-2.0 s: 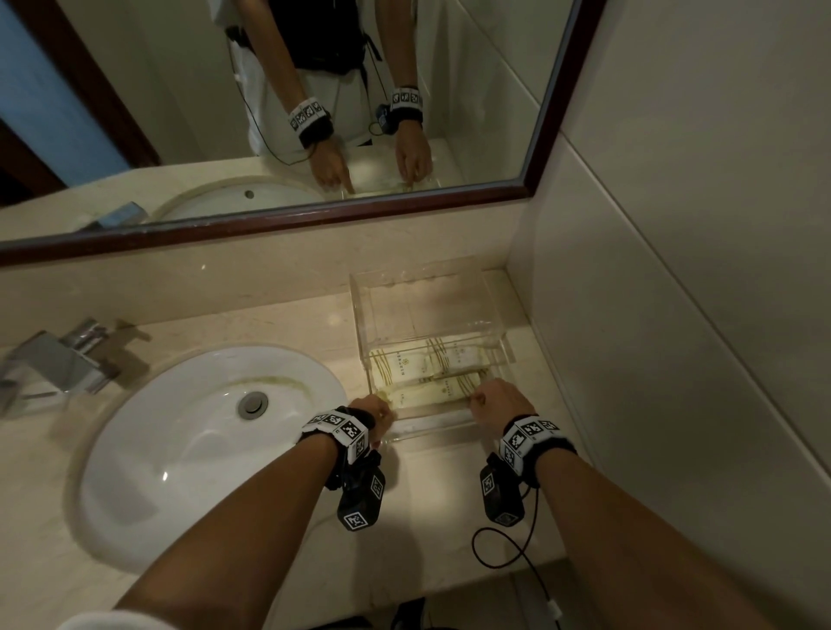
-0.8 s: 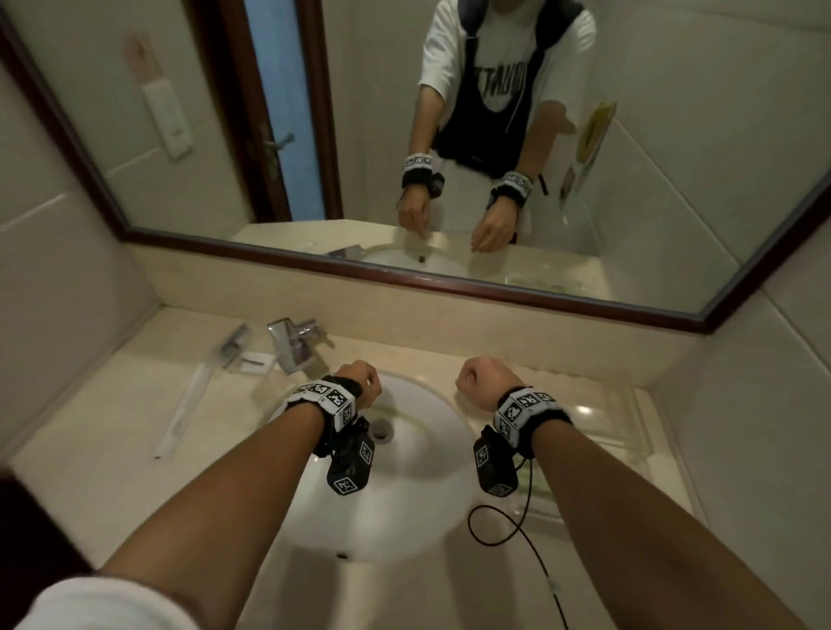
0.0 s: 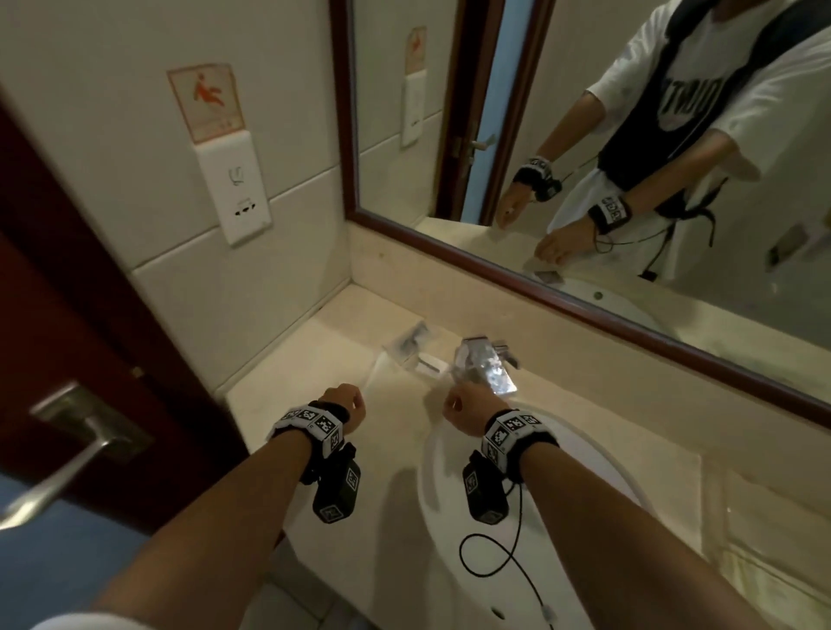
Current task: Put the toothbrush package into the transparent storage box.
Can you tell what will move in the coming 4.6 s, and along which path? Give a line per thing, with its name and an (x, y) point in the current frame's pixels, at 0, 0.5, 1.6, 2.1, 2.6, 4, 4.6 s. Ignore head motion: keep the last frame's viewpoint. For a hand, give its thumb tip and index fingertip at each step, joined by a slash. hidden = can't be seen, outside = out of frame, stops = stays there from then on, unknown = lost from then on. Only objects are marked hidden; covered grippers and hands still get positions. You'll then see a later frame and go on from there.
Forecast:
long white package: (373, 375) (373, 375) (359, 375) (398, 367) (516, 409) outside outside
small white packet with gray stripe: (430, 368) (430, 368) (407, 387) (439, 369) (586, 403) outside outside
left hand: (359, 404)/(357, 407) (359, 407)/(351, 395) (351, 403)/(342, 401) (380, 401)/(371, 399) (488, 442)/(484, 434) outside/(791, 621) outside
right hand: (449, 407)/(453, 420) (426, 385)/(430, 379) (401, 390)/(419, 397) (433, 378)/(439, 382) (580, 409)/(584, 400) outside outside

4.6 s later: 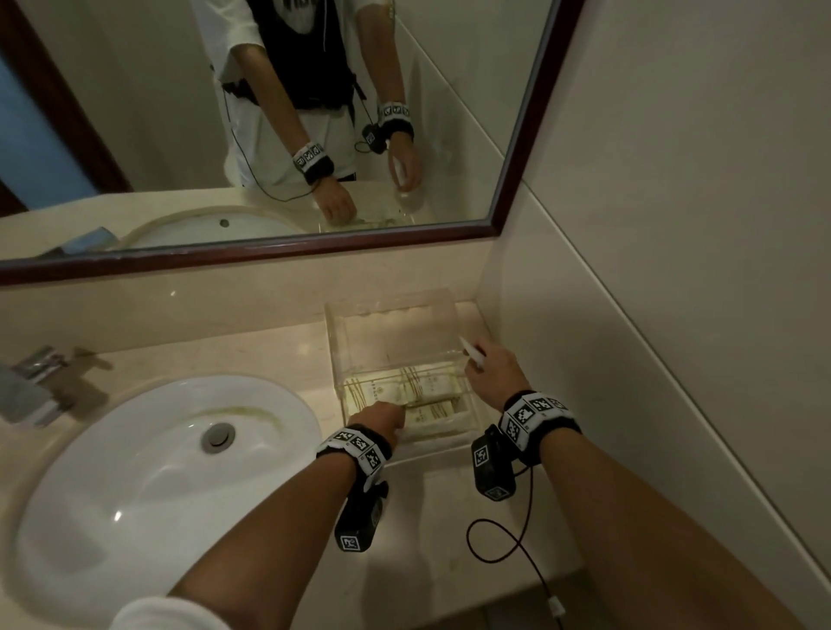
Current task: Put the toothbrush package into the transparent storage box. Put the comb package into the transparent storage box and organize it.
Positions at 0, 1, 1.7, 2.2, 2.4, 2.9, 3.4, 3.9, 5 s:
long white package: (431, 429) (387, 440) stops
small white packet with gray stripe: (471, 352) (401, 381) (385, 404) (379, 399) (379, 400) (378, 392) stops
left hand: (389, 428)/(393, 428) (369, 398)/(364, 397) (365, 415)/(358, 426) (359, 411)/(348, 418) (360, 408)/(349, 422) (354, 391)/(348, 409) (355, 393)/(346, 409) (309, 383)/(308, 399) outside
right hand: (471, 363)/(468, 358) (393, 400)/(397, 386) (397, 400)/(408, 413) (394, 393)/(400, 400) (392, 390)/(399, 399) (394, 379)/(402, 388) (395, 379)/(405, 386) (375, 361)/(380, 372) outside

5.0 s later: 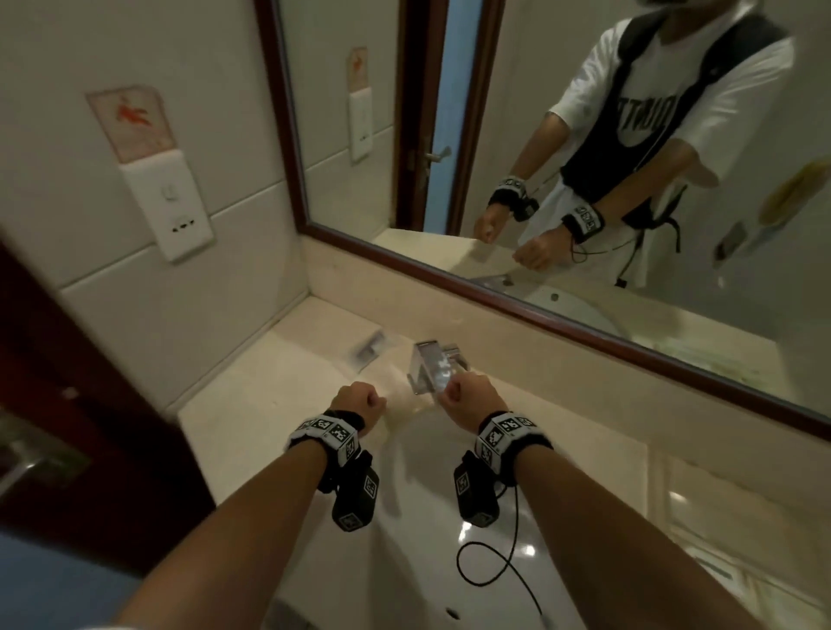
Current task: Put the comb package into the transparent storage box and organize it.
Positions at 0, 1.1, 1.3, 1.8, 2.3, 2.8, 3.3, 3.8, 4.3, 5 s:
translucent package with gray item: (367, 351) (365, 349) (366, 346) (345, 352) (363, 344) (480, 371) (649, 462) (781, 578) outside outside
left hand: (381, 400)/(372, 413) (302, 379)/(292, 386) (304, 374)/(296, 381) (313, 365)/(304, 371) (339, 359)/(328, 369) (428, 379)/(419, 390) (587, 434)/(577, 445) (717, 535)/(707, 539) (756, 607)/(746, 593) outside/(747, 620)
right hand: (444, 395)/(453, 411) (359, 372)/(358, 343) (367, 357)/(356, 337) (333, 359)/(349, 353) (344, 340)/(361, 327) (469, 356)/(483, 347) (659, 425)/(679, 446) outside outside outside

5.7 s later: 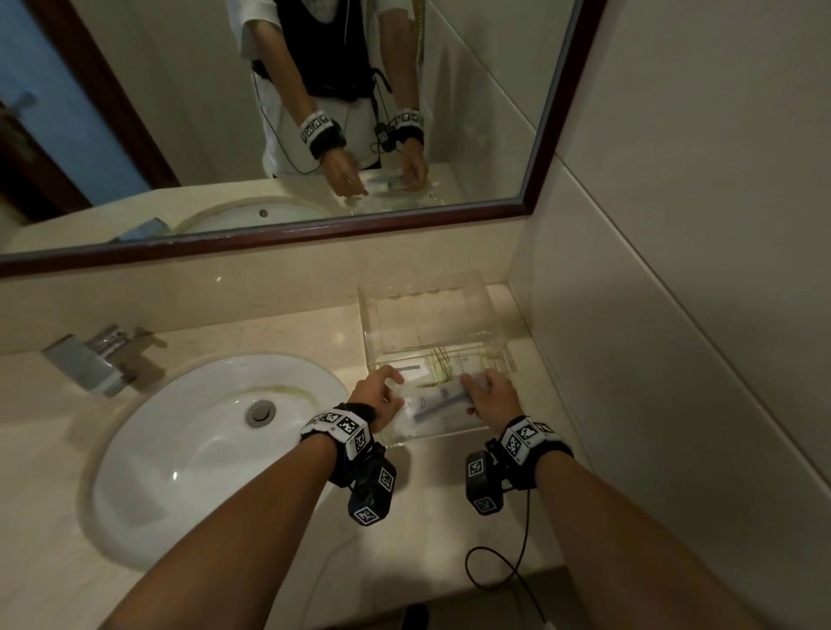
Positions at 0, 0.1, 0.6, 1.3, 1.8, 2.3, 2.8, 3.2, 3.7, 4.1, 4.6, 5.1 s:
translucent package with gray item: (441, 403) (439, 401) (436, 391) (433, 389) (432, 381) (433, 381) (433, 383) (430, 388) (437, 378) stops
transparent storage box drawer: (444, 390) (444, 390) (444, 390) (444, 390) (444, 390) (444, 390) (444, 390) (444, 390) (444, 393) (442, 382) (438, 366) (434, 350)
left hand: (400, 398)/(399, 385) (397, 398)/(395, 385) (401, 401)/(403, 395) (407, 403)/(399, 385) (436, 390)/(423, 360) (431, 391)/(418, 363) (431, 394)/(418, 365) (435, 400)/(417, 367) (427, 444)/(406, 371) (428, 430)/(413, 367) (425, 410)/(420, 361) (417, 394)/(412, 358)
right hand: (463, 375)/(471, 389) (459, 381)/(470, 387) (452, 388)/(466, 383) (445, 388)/(458, 368) (435, 390)/(438, 357) (437, 385)/(437, 358) (439, 386)/(440, 360) (436, 391)/(440, 361) (460, 440)/(459, 362) (465, 422)/(458, 361) (467, 397)/(457, 356) (461, 380)/(449, 355)

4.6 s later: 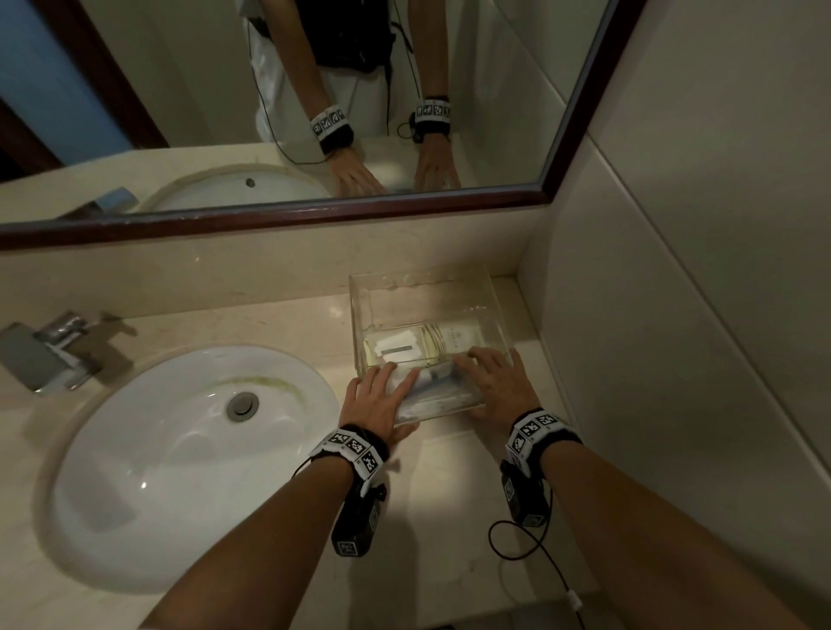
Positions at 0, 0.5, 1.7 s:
transparent storage box drawer: (435, 372) (432, 354) (426, 322)
left hand: (419, 421)/(415, 366) (411, 403)/(406, 361) (395, 362)/(399, 336)
right hand: (466, 408)/(457, 361) (460, 390)/(448, 360) (456, 357)/(454, 335)

